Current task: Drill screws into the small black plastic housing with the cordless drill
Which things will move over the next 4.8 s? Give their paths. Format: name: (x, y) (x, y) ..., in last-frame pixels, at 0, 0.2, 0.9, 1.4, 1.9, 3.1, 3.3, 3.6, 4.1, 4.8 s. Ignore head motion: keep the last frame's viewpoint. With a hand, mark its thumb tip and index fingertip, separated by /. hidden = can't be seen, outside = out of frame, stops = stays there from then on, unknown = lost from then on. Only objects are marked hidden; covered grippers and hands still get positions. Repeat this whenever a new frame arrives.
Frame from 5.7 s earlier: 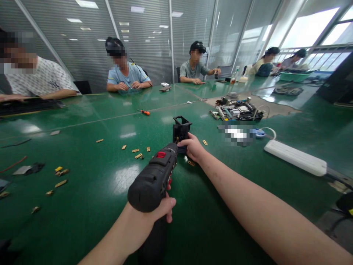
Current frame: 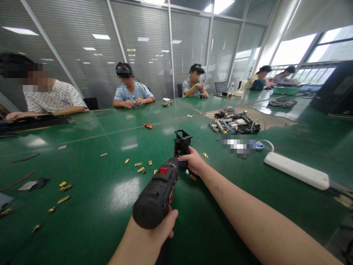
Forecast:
left hand: (173, 210)/(171, 214) (174, 209)/(171, 210) (176, 206)/(172, 213) (174, 204)/(173, 206) (179, 204)/(173, 206) (178, 205)/(170, 205) stops

